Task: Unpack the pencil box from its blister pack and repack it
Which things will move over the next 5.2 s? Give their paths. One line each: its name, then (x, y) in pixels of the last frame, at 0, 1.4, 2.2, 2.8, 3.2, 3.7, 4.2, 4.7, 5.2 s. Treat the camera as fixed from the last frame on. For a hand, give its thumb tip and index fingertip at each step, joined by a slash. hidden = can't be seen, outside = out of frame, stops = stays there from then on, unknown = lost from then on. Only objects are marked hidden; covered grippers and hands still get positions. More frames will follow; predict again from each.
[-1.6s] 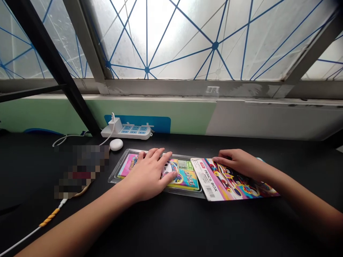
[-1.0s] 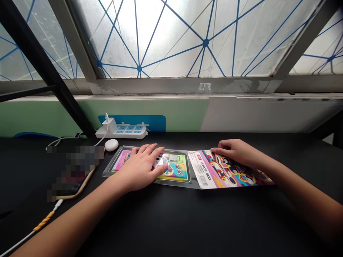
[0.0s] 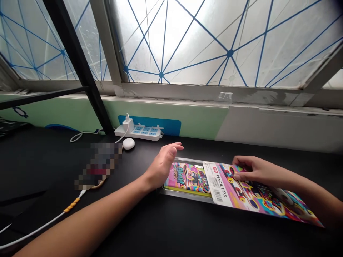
colorful cardboard backing card: (260, 192) (213, 183) (206, 174) (198, 177) (197, 192) (198, 193) (197, 170) (212, 164) (197, 167)
clear plastic blister tray: (203, 186) hidden (206, 157) (198, 163) (195, 173) (195, 174) (198, 171) (212, 174) hidden
green cartoon pencil box: (198, 181) hidden hidden (197, 169) (195, 174) (195, 174) (199, 170) (212, 170) hidden
left hand: (173, 145)/(184, 149) (169, 153)/(165, 143) (169, 141)/(172, 154) (156, 142)/(165, 164) (185, 191)/(188, 160) (184, 189)/(188, 160) (181, 180)/(193, 157) (191, 175)/(186, 153) (185, 179)/(186, 170)
right hand: (232, 177)/(235, 175) (220, 170)/(218, 168) (231, 168)/(238, 166) (232, 178)/(239, 186) (216, 192)/(216, 192) (213, 187)/(205, 168) (219, 185)/(217, 155) (229, 179)/(223, 159) (213, 190)/(203, 175)

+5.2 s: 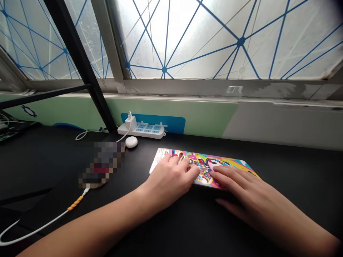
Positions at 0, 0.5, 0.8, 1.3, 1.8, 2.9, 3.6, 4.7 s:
colorful cardboard backing card: (203, 167) (205, 170) (209, 169) (219, 170) (239, 176) (248, 179) (256, 175) (282, 165)
left hand: (190, 180)/(191, 170) (197, 192)/(192, 155) (189, 177)/(186, 147) (172, 149)/(166, 158) (183, 158)/(176, 170) (176, 152)/(173, 142) (191, 172)/(188, 152) unknown
right hand: (221, 192)/(210, 176) (220, 196)/(207, 171) (221, 199)/(209, 170) (223, 197)/(212, 169) (210, 202)/(197, 174) (217, 191)/(206, 167) (232, 179)/(211, 167) (253, 172)/(229, 163)

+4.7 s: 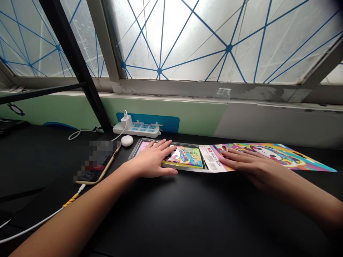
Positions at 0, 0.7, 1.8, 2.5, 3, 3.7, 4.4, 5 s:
colorful cardboard backing card: (263, 158) (214, 219) (195, 184) (193, 185) stops
clear plastic blister tray: hidden (179, 153) (186, 156) (182, 149) (184, 156) stops
green cartoon pencil box: hidden (178, 154) (184, 156) (182, 155) (183, 156) (193, 154) (190, 200) (206, 208)
right hand: (239, 165)/(219, 158) (183, 236)/(167, 216) (166, 201)/(155, 189) (193, 161)/(190, 160) (196, 162)/(196, 150) (219, 167)/(217, 156) (224, 229)/(220, 207) (235, 180)/(230, 179)

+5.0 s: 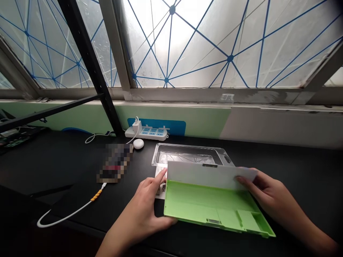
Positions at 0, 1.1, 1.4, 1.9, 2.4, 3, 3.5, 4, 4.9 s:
colorful cardboard backing card: (160, 180) (160, 180) (160, 180) (160, 180) (160, 180) (160, 180) (160, 180) (160, 180) (203, 185)
green cartoon pencil box: (214, 203) (204, 195) (200, 196) (200, 193) (197, 192) (201, 193) (200, 190) (191, 148) (189, 156)
left hand: (168, 217)/(165, 169) (167, 192)/(166, 192) (170, 200)/(164, 177) (171, 213)/(165, 178) (161, 202)/(165, 175) (159, 192)/(159, 172) (166, 206)/(159, 170) (173, 154)/(166, 138) (191, 159)/(184, 147)
right hand: (240, 179)/(235, 179) (233, 193)/(229, 176) (221, 192)/(219, 181) (195, 177)/(194, 181) (215, 221)/(201, 216) (243, 219)/(234, 182) (234, 209)/(233, 178) (215, 159)/(216, 142) (200, 218)/(188, 181)

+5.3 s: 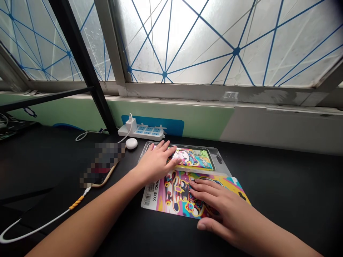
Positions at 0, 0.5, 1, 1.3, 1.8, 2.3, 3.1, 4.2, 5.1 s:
colorful cardboard backing card: (197, 195) (206, 221) (240, 209) (250, 191) (262, 195) (267, 192) (278, 202) (216, 184) (218, 188)
clear plastic blister tray: (184, 158) (181, 158) (176, 163) (177, 169) (178, 171) (179, 171) (210, 184) hidden hidden
green cartoon pencil box: (181, 158) (177, 156) (173, 161) (173, 166) (175, 168) (175, 168) (206, 181) hidden hidden
left hand: (181, 159)/(177, 147) (178, 158)/(175, 146) (178, 159)/(174, 157) (178, 161)/(174, 159) (179, 162)/(175, 158) (180, 162)/(175, 158) (178, 148)/(180, 150) (155, 138)/(173, 138) (173, 153)/(171, 144)
right hand: (198, 227)/(188, 195) (200, 195)/(205, 192) (226, 176)/(238, 185) (233, 163)/(239, 173) (233, 170)/(245, 180) (238, 169)/(252, 177) (244, 174)/(243, 179) (190, 166)/(193, 155) (235, 171)/(235, 176)

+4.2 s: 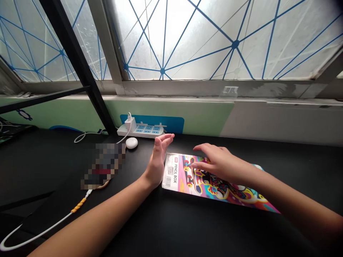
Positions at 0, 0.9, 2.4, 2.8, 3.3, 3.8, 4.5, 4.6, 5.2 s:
colorful cardboard backing card: (219, 180) (222, 183) (213, 188) (220, 170) (217, 156) (208, 169) (209, 169) (213, 171) (215, 172)
clear plastic blister tray: hidden hidden (212, 172) (220, 171) (217, 169) hidden hidden hidden hidden
green cartoon pencil box: hidden hidden (211, 172) (219, 170) (217, 164) hidden hidden hidden hidden
left hand: (156, 136)/(174, 135) (174, 151)/(173, 141) (184, 186)/(194, 161) (181, 175)/(200, 157) (192, 170)/(190, 146) (194, 182)/(190, 165) (191, 190)/(188, 154) (188, 195)/(190, 155) (180, 189)/(189, 153)
right hand: (193, 162)/(194, 152) (238, 166)/(238, 171) (236, 188)/(226, 163) (242, 168)/(237, 153) (247, 178)/(254, 160) (233, 187)/(223, 177) (216, 193)/(206, 168) (208, 194)/(198, 168) (175, 201)/(164, 172)

